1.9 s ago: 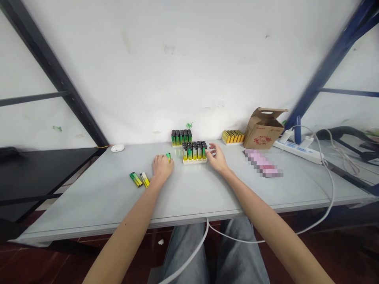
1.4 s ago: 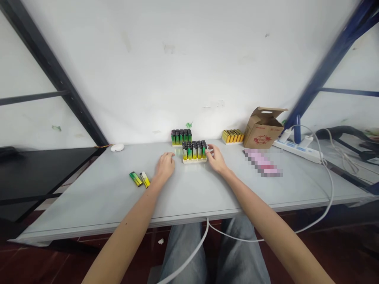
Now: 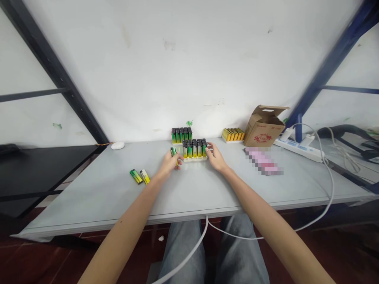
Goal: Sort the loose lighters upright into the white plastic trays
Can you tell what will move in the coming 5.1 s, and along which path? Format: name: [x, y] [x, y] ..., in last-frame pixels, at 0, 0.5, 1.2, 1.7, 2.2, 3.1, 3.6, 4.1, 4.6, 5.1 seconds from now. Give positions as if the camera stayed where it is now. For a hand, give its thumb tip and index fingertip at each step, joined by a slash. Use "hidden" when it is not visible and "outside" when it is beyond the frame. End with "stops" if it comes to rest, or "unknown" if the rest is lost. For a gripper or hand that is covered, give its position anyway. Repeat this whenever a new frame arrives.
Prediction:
green and yellow lighter: [174, 152] [179, 157] [179, 158] [179, 158] [180, 158] [184, 154] [190, 155] [187, 152] stops
white and yellow lighter: [145, 177] [145, 177] [145, 177] [145, 177] [145, 177] [145, 177] [145, 177] [145, 177] [160, 165] [171, 156]
green and yellow lighter: [135, 177] [135, 177] [135, 177] [135, 177] [135, 177] [135, 177] [135, 177] [135, 177] [140, 171] hidden
left hand: [181, 151]/[178, 153] [177, 149]/[181, 155] [179, 151]/[181, 155] [178, 152]/[182, 155] [179, 152]/[183, 156] [191, 155]/[185, 155] [194, 160]/[191, 156] [183, 156]/[180, 148] [165, 177]/[160, 170] [174, 157]/[174, 150]
right hand: [206, 148]/[206, 144] [207, 148]/[206, 143] [207, 148]/[206, 143] [207, 147]/[206, 143] [207, 147]/[206, 143] [207, 149]/[205, 146] [195, 155]/[193, 152] [191, 152]/[191, 150] [192, 153]/[189, 151] [196, 150]/[194, 141]

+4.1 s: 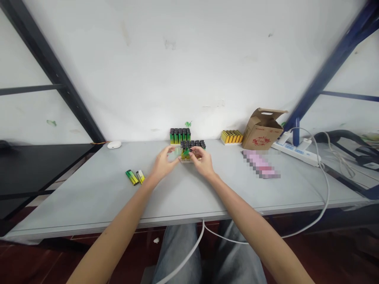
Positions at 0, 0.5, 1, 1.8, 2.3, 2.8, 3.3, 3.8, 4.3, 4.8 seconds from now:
green and yellow lighter: [133, 177] hidden hidden [165, 156] [181, 151] [183, 151] [184, 153] [188, 155] stops
white and yellow lighter: [141, 177] [157, 165] [169, 157] [171, 153] hidden hidden hidden hidden hidden [170, 158]
green and yellow lighter: [131, 177] [137, 171] hidden hidden hidden [165, 153] stops
left hand: [181, 157]/[178, 149] [162, 178]/[157, 171] [172, 158]/[172, 151] [171, 157]/[170, 150] [184, 153]/[185, 146] [186, 153]/[187, 148] [187, 154]/[188, 149] [190, 155]/[192, 151] [184, 154]/[190, 148] [169, 151]/[168, 149]
right hand: [190, 154]/[190, 151] [190, 154]/[187, 152] [194, 151]/[192, 142] [207, 144]/[204, 143] [207, 144]/[203, 144] [207, 145]/[207, 141] [207, 144]/[205, 143] [213, 144]/[209, 143] [210, 151]/[208, 152] [210, 151]/[209, 152]

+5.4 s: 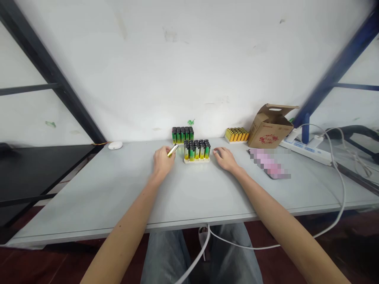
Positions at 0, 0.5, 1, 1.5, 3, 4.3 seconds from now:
white and yellow lighter: [172, 151] [170, 147] [186, 160] [187, 161] [196, 164] [199, 154]
left hand: [173, 153]/[171, 150] [175, 144]/[177, 149] [186, 152]/[188, 159] [189, 154]/[189, 159] [204, 166]/[201, 168] [169, 158]/[169, 155]
right hand: [214, 152]/[213, 151] [214, 152]/[213, 152] [214, 152]/[213, 152] [214, 152]/[213, 152] [202, 158]/[199, 154] [204, 154]/[201, 151]

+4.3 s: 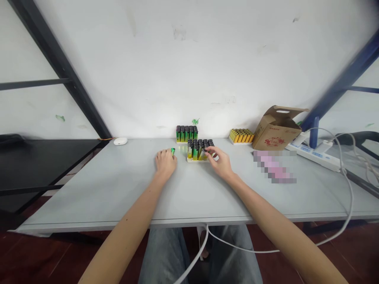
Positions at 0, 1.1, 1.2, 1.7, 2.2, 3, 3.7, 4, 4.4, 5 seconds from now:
green and yellow lighter: [172, 152] [174, 148] [175, 147] [177, 149] [177, 155] [175, 150] [179, 154] [184, 154] [192, 153] [200, 160]
left hand: [173, 156]/[172, 153] [178, 147]/[179, 149] [175, 145]/[178, 148] [183, 148]/[181, 150] [179, 143]/[179, 153] [176, 146]/[176, 152] [180, 147]/[181, 154] [182, 146]/[186, 150] [196, 151]/[197, 153] [204, 162]/[206, 163]
right hand: [207, 153]/[205, 151] [219, 148]/[219, 144] [218, 150]/[217, 148] [217, 157]/[217, 151] unknown

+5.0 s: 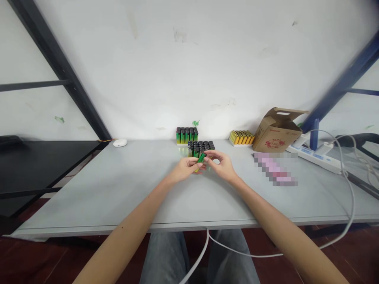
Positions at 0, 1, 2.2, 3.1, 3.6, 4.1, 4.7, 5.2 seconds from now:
white tray of mixed green and yellow lighters: [201, 150] [201, 150] [201, 154] [203, 154] [209, 150] [210, 150] [210, 147] [209, 141]
green and yellow lighter: [200, 162] [207, 155] [206, 156] hidden hidden hidden hidden hidden
left hand: [205, 165]/[206, 165] [186, 157]/[187, 152] [188, 164]/[189, 157] [188, 162]/[190, 157] [195, 157]/[196, 155] [197, 159]/[197, 156] [194, 160]/[193, 156] [195, 157]/[196, 156]
right hand: [204, 159]/[204, 155] [211, 154]/[209, 150] unknown

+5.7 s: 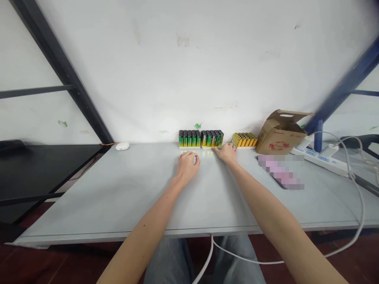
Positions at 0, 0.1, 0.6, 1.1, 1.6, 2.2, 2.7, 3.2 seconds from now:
white tray of green lighters: [189, 140] [189, 140] [189, 140] [189, 140] [190, 139] [191, 145] [196, 154] [207, 154]
left hand: [196, 158]/[198, 159] [194, 158]/[196, 158] [182, 151]/[181, 147] [182, 154]/[176, 144] [187, 155]/[183, 145] [189, 156]/[184, 146] [192, 159]/[188, 151] [200, 166]/[195, 146]
right hand: [213, 147]/[224, 145] [214, 148]/[224, 145] [201, 156]/[202, 146] [193, 153]/[199, 142] [191, 153]/[199, 143] [198, 154]/[200, 146] [210, 166]/[205, 158] [212, 166]/[212, 149]

